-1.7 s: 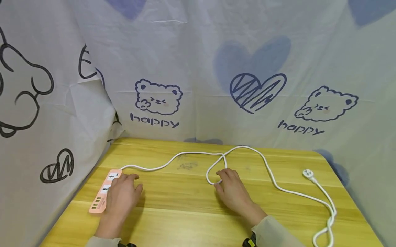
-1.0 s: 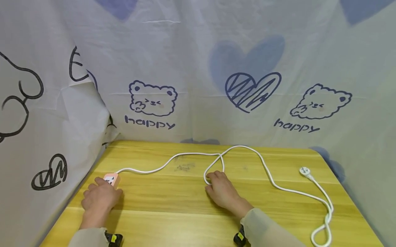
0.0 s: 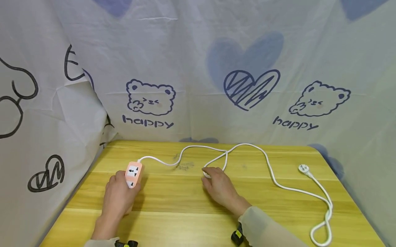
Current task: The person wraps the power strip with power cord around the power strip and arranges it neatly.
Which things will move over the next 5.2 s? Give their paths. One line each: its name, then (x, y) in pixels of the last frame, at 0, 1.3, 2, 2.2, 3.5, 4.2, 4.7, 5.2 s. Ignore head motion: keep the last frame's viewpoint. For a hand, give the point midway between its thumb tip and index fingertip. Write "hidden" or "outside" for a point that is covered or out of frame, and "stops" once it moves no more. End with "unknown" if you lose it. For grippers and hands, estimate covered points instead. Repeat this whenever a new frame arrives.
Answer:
pink power strip with white cord: (131, 183) (192, 185) (187, 169) (191, 169) (191, 180) (175, 164) (156, 156) (127, 150)
left hand: (134, 177) (194, 174) (189, 157) (191, 160) (191, 170) (173, 156) (156, 148) (129, 142)
right hand: (201, 171) (222, 146) (214, 158) (206, 170) (204, 170) (198, 183) (214, 199) (238, 189)

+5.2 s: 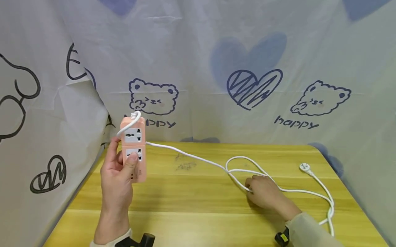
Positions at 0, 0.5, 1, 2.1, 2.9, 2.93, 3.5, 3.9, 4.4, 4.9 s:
pink power strip with white cord: (134, 150) (179, 161) (202, 190) (202, 181) (181, 164) (180, 165) (179, 162) (185, 164) (202, 181) (214, 205)
left hand: (134, 142) (175, 152) (198, 179) (201, 178) (180, 154) (179, 154) (177, 154) (181, 162) (198, 177) (209, 199)
right hand: (241, 188) (205, 180) (203, 180) (203, 169) (213, 168) (212, 170) (214, 183) (213, 184) (212, 183) (207, 183)

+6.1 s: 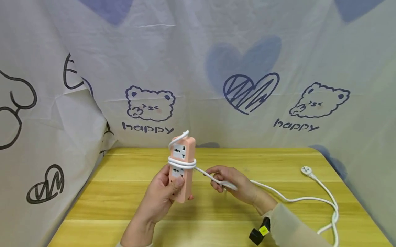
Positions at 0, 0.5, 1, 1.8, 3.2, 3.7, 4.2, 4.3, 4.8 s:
pink power strip with white cord: (182, 169) (177, 165) (187, 176) (155, 157) (204, 202) (211, 211) (199, 175) (193, 168) (180, 160)
left hand: (184, 166) (181, 164) (187, 176) (158, 160) (196, 197) (205, 205) (194, 177) (189, 171) (177, 164)
right hand: (209, 171) (221, 161) (230, 177) (221, 190) (207, 176) (210, 165) (202, 178) (202, 178) (205, 184)

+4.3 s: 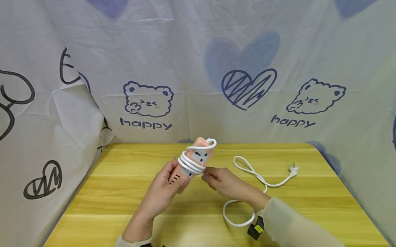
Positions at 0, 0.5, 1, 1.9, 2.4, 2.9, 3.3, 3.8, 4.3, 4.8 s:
pink power strip with white cord: (191, 164) (178, 156) (150, 147) (148, 149) (196, 179) (219, 208) (210, 178) (183, 154) (163, 149) (188, 167)
left hand: (187, 167) (175, 159) (155, 151) (146, 156) (186, 178) (208, 200) (201, 180) (180, 161) (163, 156) (180, 172)
right hand: (201, 173) (203, 179) (217, 173) (223, 177) (210, 170) (215, 151) (214, 163) (207, 181) (213, 178) (209, 183)

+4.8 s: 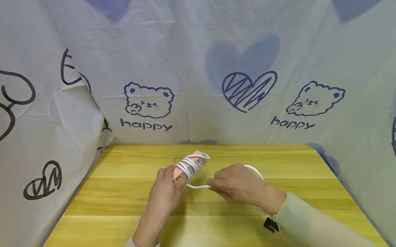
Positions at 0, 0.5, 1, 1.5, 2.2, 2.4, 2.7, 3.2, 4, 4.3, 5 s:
pink power strip with white cord: (188, 168) (215, 205) (199, 166) (184, 159) (174, 154) (176, 155) (190, 163) (190, 160) (178, 152) (177, 154) (174, 152)
left hand: (179, 173) (206, 198) (193, 170) (181, 166) (173, 163) (174, 164) (183, 169) (186, 167) (175, 159) (176, 163) (173, 162)

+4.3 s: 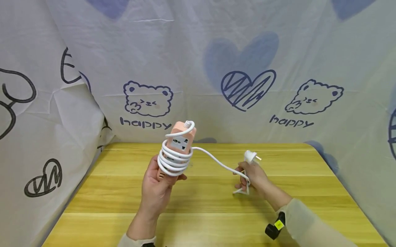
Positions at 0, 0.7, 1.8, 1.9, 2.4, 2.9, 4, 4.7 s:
pink power strip with white cord: (176, 152) (173, 150) (161, 145) (159, 144) (144, 142) (171, 148) (197, 175) (200, 162)
left hand: (175, 161) (171, 159) (161, 155) (160, 154) (150, 152) (168, 157) (187, 173) (191, 166)
right hand: (232, 167) (226, 186) (233, 169) (233, 172) (242, 169) (208, 180) (205, 176) (202, 169)

